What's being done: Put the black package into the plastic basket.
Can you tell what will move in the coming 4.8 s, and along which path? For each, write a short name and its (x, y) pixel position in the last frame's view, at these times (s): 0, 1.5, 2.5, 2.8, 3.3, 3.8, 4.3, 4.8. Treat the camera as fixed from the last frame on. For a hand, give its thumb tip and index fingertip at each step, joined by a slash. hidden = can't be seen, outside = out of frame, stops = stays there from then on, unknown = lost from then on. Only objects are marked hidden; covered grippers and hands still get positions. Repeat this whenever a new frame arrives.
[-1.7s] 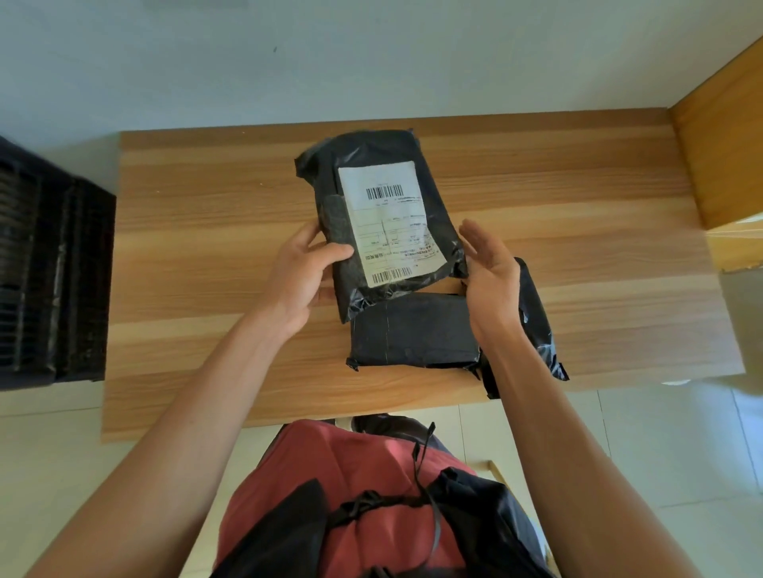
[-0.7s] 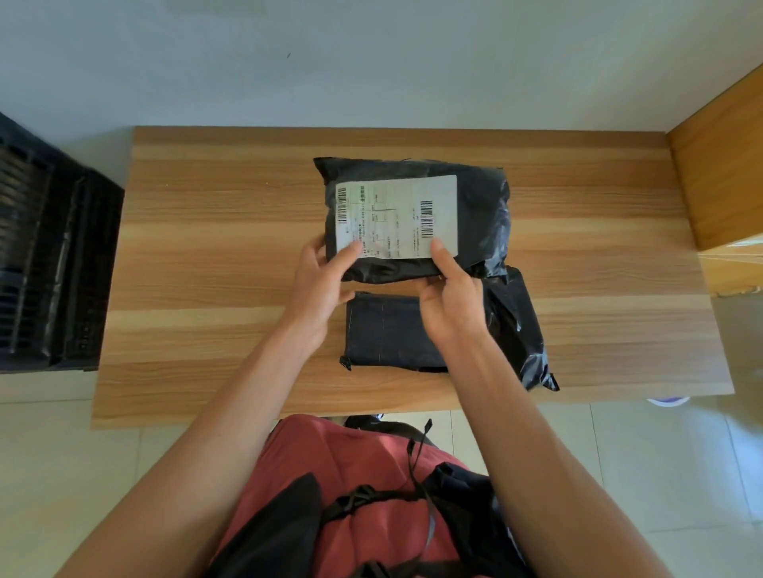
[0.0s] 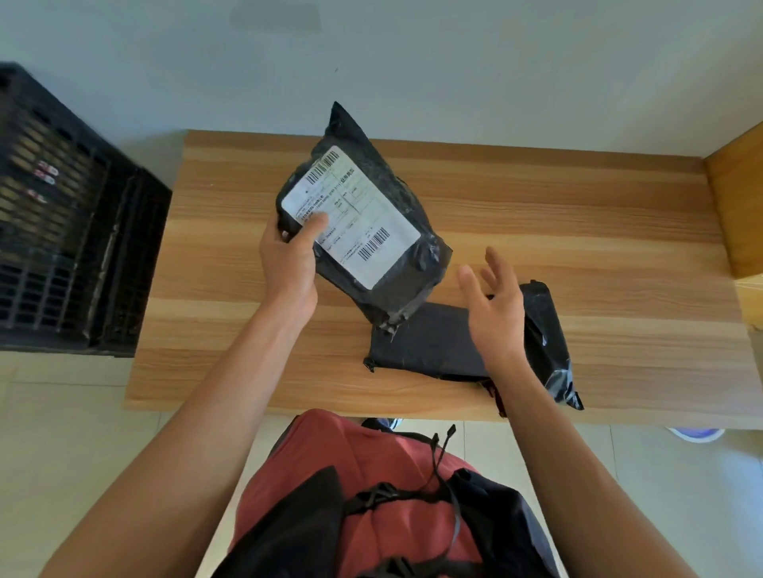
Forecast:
soft black package with white label: (361, 226) (47, 313) outside outside outside outside outside outside
left hand: (332, 223)/(318, 209) outside outside outside outside outside outside outside
right hand: (463, 264)/(489, 244) (59, 348)/(45, 339) outside outside outside outside outside outside

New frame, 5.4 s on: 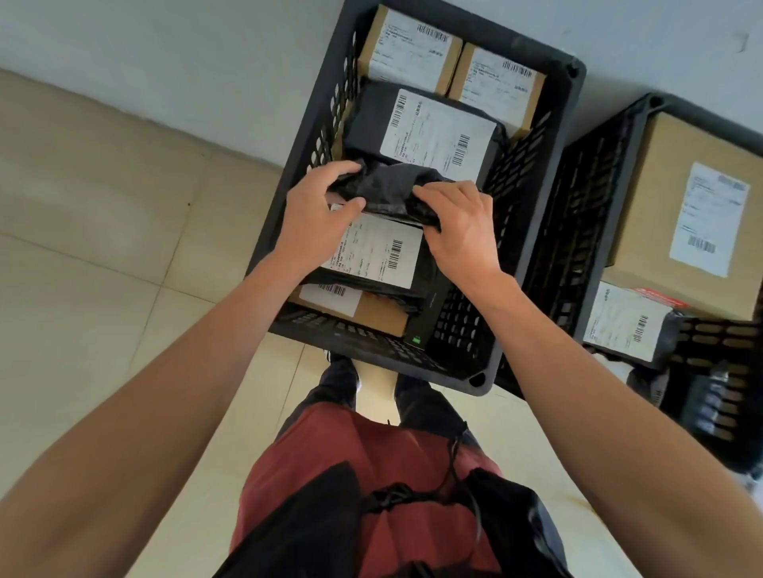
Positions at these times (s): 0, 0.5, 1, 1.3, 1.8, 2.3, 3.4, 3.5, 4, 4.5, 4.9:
soft black package with white label: (387, 191) (383, 197) (380, 196) (412, 199) (412, 199) (412, 199) (412, 199) (412, 199) hidden hidden hidden
left hand: (361, 201)/(358, 166) (355, 195)/(358, 168) (359, 202)/(356, 163) (381, 237)/(391, 170) (383, 236)/(387, 182) (386, 227)/(390, 180) outside outside outside outside outside
right hand: (440, 227)/(424, 190) (424, 227)/(412, 207) (417, 223)/(410, 194) (394, 242)/(418, 186) (397, 237)/(418, 194) (442, 234)/(467, 208) outside outside outside outside outside

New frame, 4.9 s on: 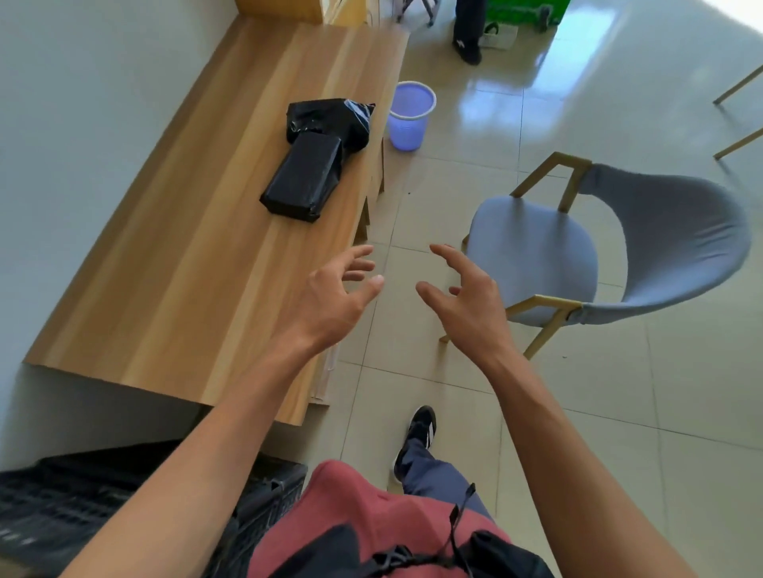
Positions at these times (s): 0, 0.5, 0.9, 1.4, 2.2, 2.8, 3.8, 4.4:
flat rectangular black package: (303, 175) (303, 175) (303, 175) (308, 175) (293, 193) (248, 170) (244, 160) (241, 170)
left hand: (380, 273)/(370, 242) (369, 193)/(359, 176) (312, 151)/(304, 140) (279, 165)/(260, 165) (286, 180)/(245, 203) (222, 168)/(205, 177) (230, 142)/(218, 175) (231, 162)/(229, 164)
right hand: (418, 282)/(432, 243) (425, 199)/(426, 164) (366, 135)/(362, 113) (332, 128)/(327, 115) (328, 148)/(309, 134) (288, 133)/(255, 98) (275, 128)/(274, 146) (252, 100)/(256, 129)

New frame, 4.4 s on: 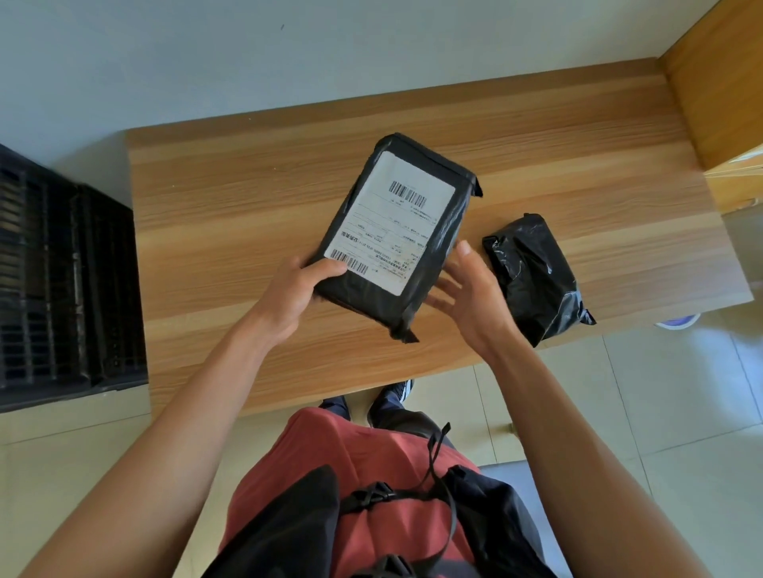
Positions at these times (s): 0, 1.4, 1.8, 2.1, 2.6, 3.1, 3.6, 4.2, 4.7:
flat rectangular black package: (393, 232) (333, 208) (350, 237) (361, 232) (264, 287) (50, 447) outside outside outside
left hand: (349, 266)/(359, 249) (304, 208)/(311, 203) (315, 219)/(321, 213) (304, 243)/(288, 217) (240, 337)/(206, 304) (34, 517)/outside outside outside outside
right hand: (455, 238)/(439, 240) (424, 252)/(447, 226) (380, 250)/(377, 223) (385, 251)/(387, 226) (295, 294)/(299, 259) (99, 428)/(71, 401) outside outside outside

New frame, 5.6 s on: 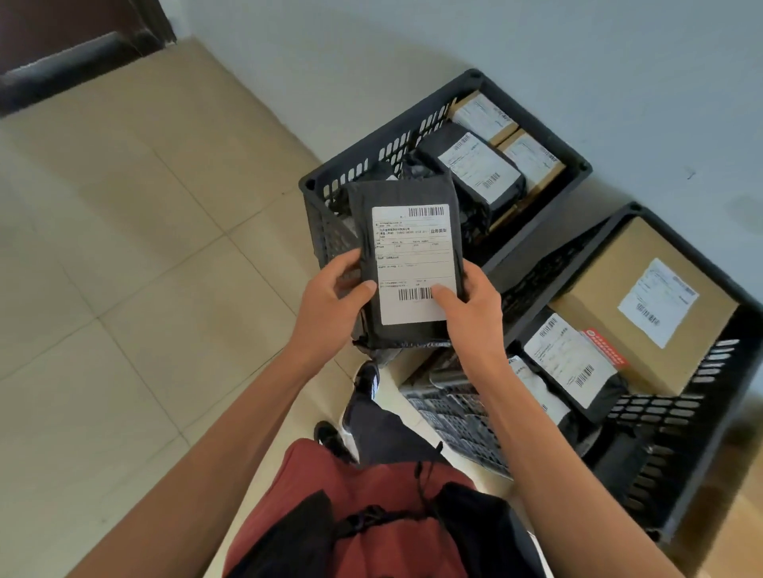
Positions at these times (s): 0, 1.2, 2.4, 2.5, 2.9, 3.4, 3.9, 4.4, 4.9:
flat rectangular black package: (409, 262) (400, 200) (409, 206) (409, 202) (406, 193) (406, 193) hidden hidden hidden
left hand: (367, 284)/(363, 252) (388, 197)/(376, 203) (392, 185)/(399, 178) (402, 184)/(409, 179) (495, 237)/(514, 231) (586, 525)/(624, 523) outside outside outside
right hand: (441, 287)/(446, 256) (436, 186)/(438, 167) (424, 232)/(434, 215) (442, 226)/(458, 213) (529, 292)/(563, 290) outside outside outside outside

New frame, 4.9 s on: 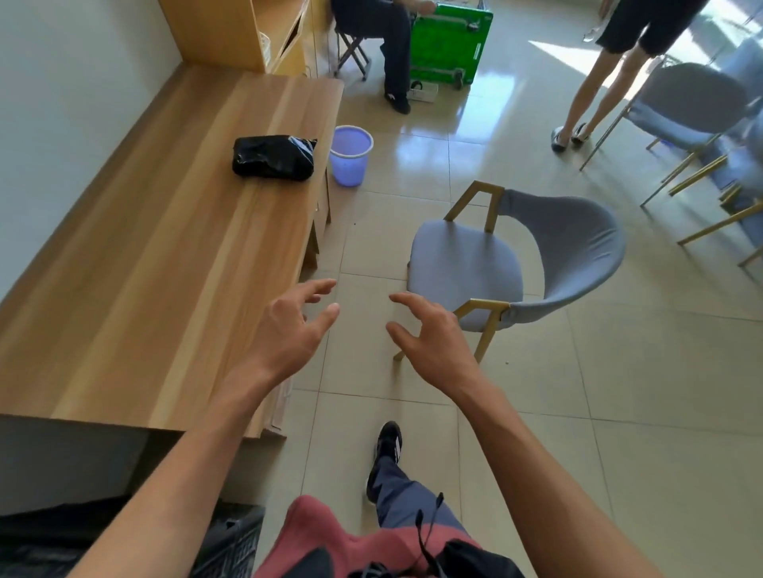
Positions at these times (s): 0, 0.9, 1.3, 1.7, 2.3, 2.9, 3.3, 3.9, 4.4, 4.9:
small glossy crinkled black package: (274, 157) (274, 157) (274, 157) (274, 157) (274, 157) (271, 157) (268, 155) (218, 110) (209, 112) (205, 96)
left hand: (336, 303)/(334, 276) (313, 165)/(309, 153) (263, 137)/(259, 129) (251, 132)/(245, 129) (279, 142)/(268, 144) (293, 157)/(280, 158) (287, 154)/(273, 160) (247, 116)/(239, 116) (234, 113)/(228, 118) (229, 106)/(228, 105)
right hand: (390, 324)/(391, 294) (363, 174)/(359, 157) (312, 139)/(307, 126) (291, 124)/(284, 118) (291, 127)/(286, 125) (289, 143)/(286, 146) (284, 143)/(283, 147) (249, 107)/(237, 100) (244, 96)/(225, 94) (238, 86)/(224, 86)

